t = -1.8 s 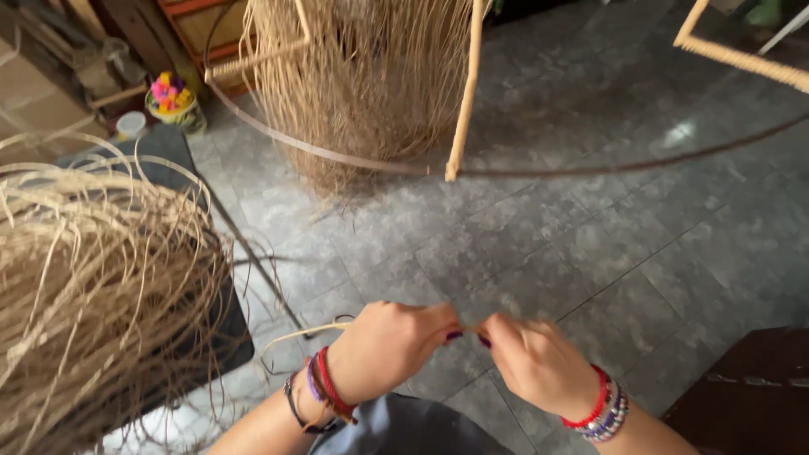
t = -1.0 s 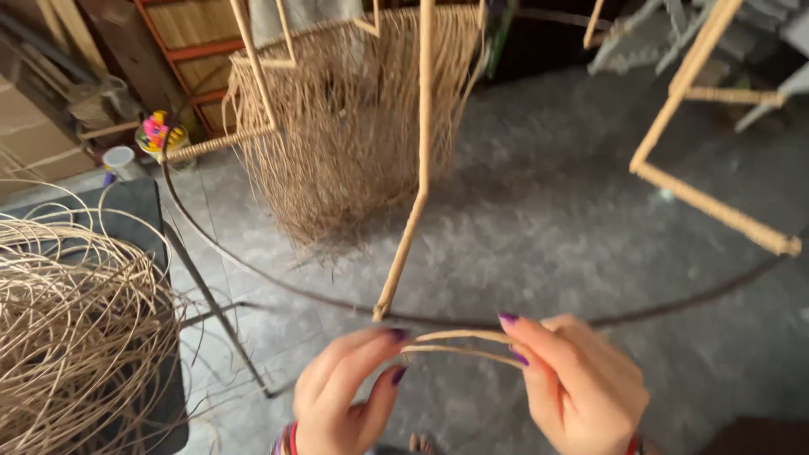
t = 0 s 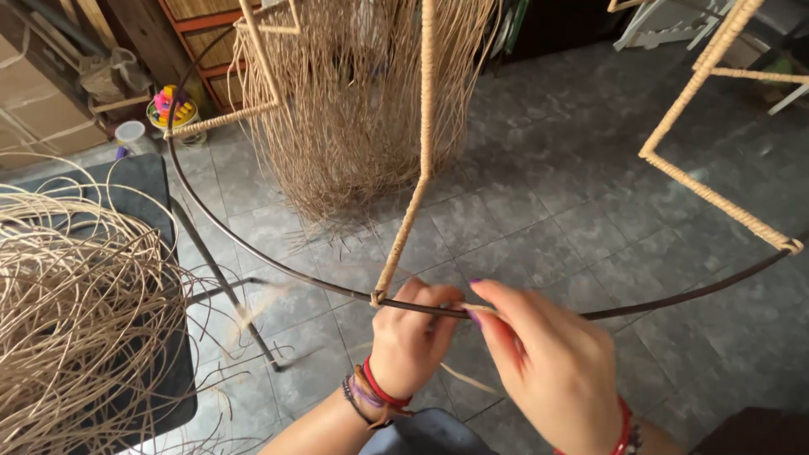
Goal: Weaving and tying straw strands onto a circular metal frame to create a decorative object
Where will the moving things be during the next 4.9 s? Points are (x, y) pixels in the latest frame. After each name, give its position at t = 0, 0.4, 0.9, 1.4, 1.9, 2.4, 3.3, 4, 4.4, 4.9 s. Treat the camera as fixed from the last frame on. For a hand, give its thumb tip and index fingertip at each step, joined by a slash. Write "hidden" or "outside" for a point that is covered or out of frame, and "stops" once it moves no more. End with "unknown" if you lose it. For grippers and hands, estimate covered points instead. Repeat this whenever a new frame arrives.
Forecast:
straw strand: (465, 307) (475, 328) (491, 332) (447, 367) (445, 329) (410, 341) (438, 331) (447, 330) (436, 337) (429, 349)
left hand: (455, 308)/(458, 302) (471, 379)/(468, 376) (484, 417)/(497, 411) (416, 323)/(402, 300) (405, 372)/(404, 358) (371, 379)/(379, 369) (380, 354)/(384, 344) (419, 353)/(428, 341) (311, 369)/(288, 351) (318, 350)/(331, 337)
right hand: (485, 315)/(485, 294) (482, 370)/(456, 350) (471, 382)/(472, 367) (479, 355)/(469, 342) (455, 340)/(448, 343) (430, 333)/(425, 329) (437, 343)/(432, 341) (444, 339)/(437, 345) (437, 354)/(429, 352) (438, 361)/(429, 358)

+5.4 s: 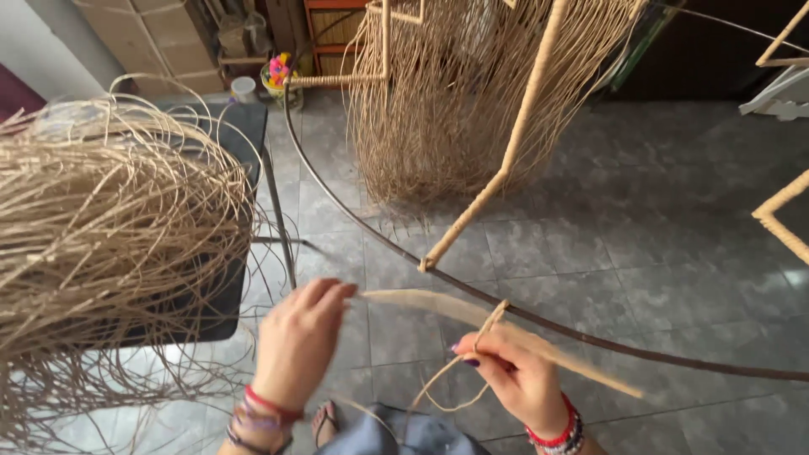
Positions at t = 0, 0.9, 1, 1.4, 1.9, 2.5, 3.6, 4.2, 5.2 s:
straw strand: (474, 344) (459, 308) (439, 321) (310, 161) (259, 116) (235, 109) (272, 230) outside outside
left hand: (356, 304)/(364, 291) (395, 347)/(439, 340) (376, 309)/(417, 329) (381, 228)/(376, 294) (347, 170)/(353, 250) (317, 172)/(345, 254) (293, 296)/(315, 318) (235, 315)/(266, 296) (26, 269)/(109, 234)
right hand: (472, 346)/(461, 350) (461, 371)/(463, 345) (470, 362)/(468, 340) (453, 356)/(436, 353) (457, 358)/(442, 358) (457, 362)/(442, 360) (435, 304)/(443, 304) (389, 310)/(413, 279) (111, 253)/(125, 277)

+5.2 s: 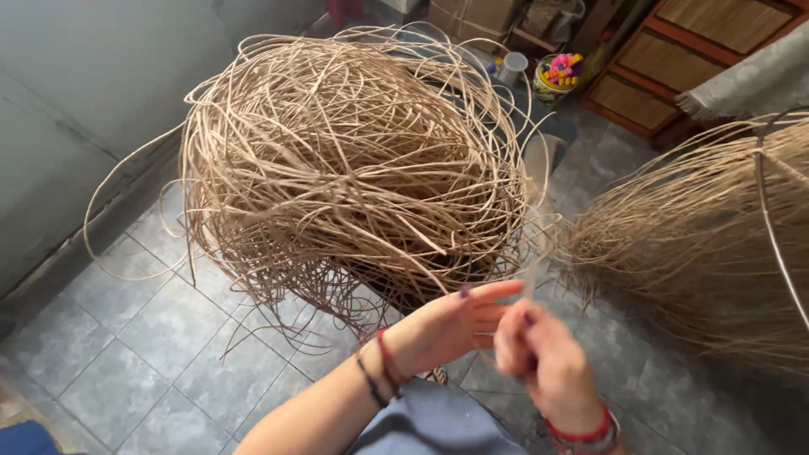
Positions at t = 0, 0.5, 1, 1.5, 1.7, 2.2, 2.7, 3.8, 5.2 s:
straw strand: (533, 278) (516, 259) (490, 241) (485, 257) (493, 301) (537, 285) (535, 324) (509, 383) outside
left hand: (469, 295)/(521, 287) (494, 193)/(517, 220) (465, 171)/(512, 160) (508, 250)/(544, 225) (483, 215)/(535, 202) (506, 245)/(549, 244) (523, 303)/(561, 306) (571, 406)/(610, 435) outside
right hand: (524, 316)/(514, 340) (549, 352)/(545, 335) (497, 308)/(491, 313) (479, 305)/(465, 306) (511, 347)/(494, 344) (506, 331)/(513, 308) (504, 366)/(521, 344) outside/(499, 446) outside

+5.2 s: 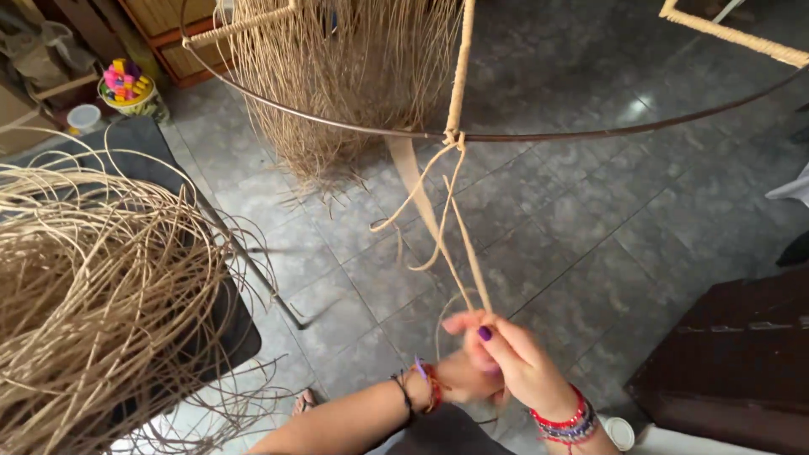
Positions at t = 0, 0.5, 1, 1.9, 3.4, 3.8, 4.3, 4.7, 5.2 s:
straw strand: (478, 284) (491, 295) (459, 310) (499, 298) (444, 321) (447, 273) (504, 245) (578, 212) (528, 166)
left hand: (510, 379)/(501, 340) (444, 263)/(479, 258) (432, 251)/(449, 276) (358, 266)/(377, 261) (445, 340)/(460, 286) (379, 256)/(387, 247) (436, 241)/(443, 237) (508, 287)/(488, 314) (530, 185)/(521, 148)
right hand: (485, 329)/(466, 344) (500, 350)/(469, 342) (488, 360)/(466, 349) (634, 368)/(613, 366) (451, 328)/(456, 325) (525, 307)/(519, 310) (584, 262)/(574, 264) (682, 165)/(649, 166) (559, 144)/(558, 145)

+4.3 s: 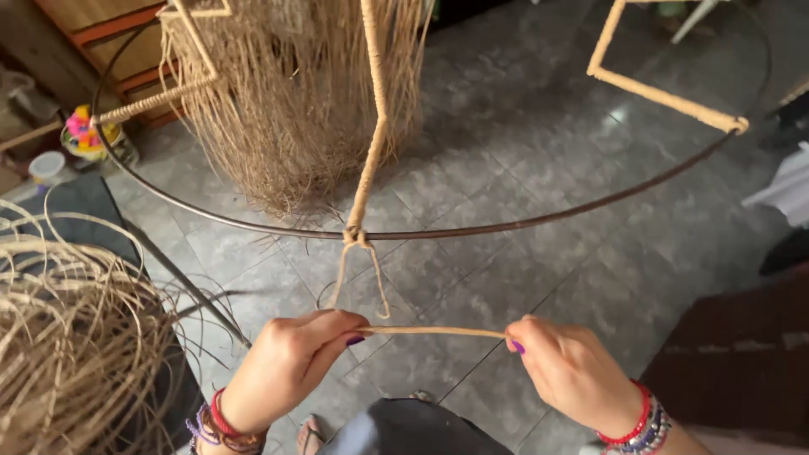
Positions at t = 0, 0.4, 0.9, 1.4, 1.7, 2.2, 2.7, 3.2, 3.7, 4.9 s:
straw strand: (436, 331) (499, 310) (452, 250) (487, 263) (483, 259) (493, 247) (484, 261) (479, 279) (470, 275) (461, 275)
left hand: (355, 338)/(366, 329) (427, 399)/(410, 425) (460, 265)/(445, 228) (493, 311)/(488, 311) (502, 312)/(505, 303) (497, 254)/(481, 237) (465, 304)/(480, 295) (467, 312)/(452, 317) (463, 310)/(465, 337) (447, 304)/(447, 318)
right hand: (525, 341)/(515, 345) (602, 261)/(568, 261) (479, 230)/(479, 230) (506, 295)/(469, 287) (497, 288)/(491, 298) (506, 274)/(504, 267) (490, 291)/(482, 291) (488, 284)/(486, 281) (486, 275)/(471, 269) (479, 273)/(464, 268)

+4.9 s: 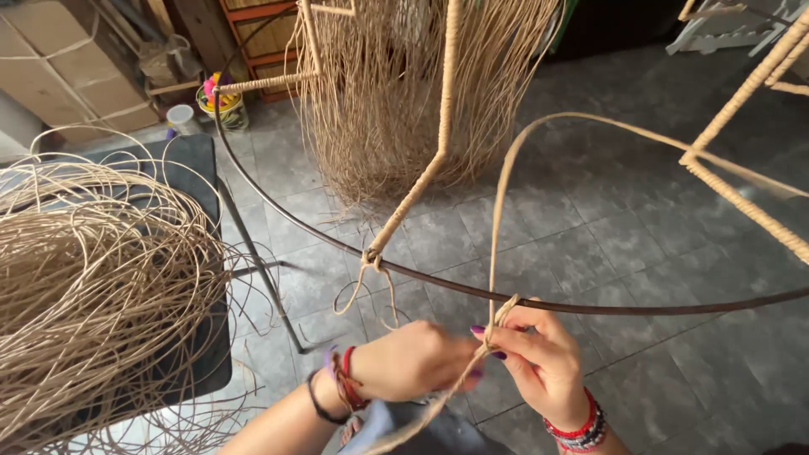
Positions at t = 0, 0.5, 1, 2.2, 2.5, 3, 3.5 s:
straw strand: (489, 339) (486, 332) (479, 339) (348, 186) (322, 190) (431, 345) (395, 366)
left hand: (466, 364)/(461, 377) (479, 377)/(469, 373) (422, 380)/(402, 376) (368, 213)/(373, 269) (348, 233)/(363, 284) (383, 423)/(393, 438) (341, 420)/(348, 442)
right hand: (509, 345)/(493, 334) (502, 335)/(490, 323) (503, 346)/(487, 329) (479, 375)/(472, 348) (479, 381)/(469, 356) (441, 399)/(432, 384) (434, 336)/(440, 331)

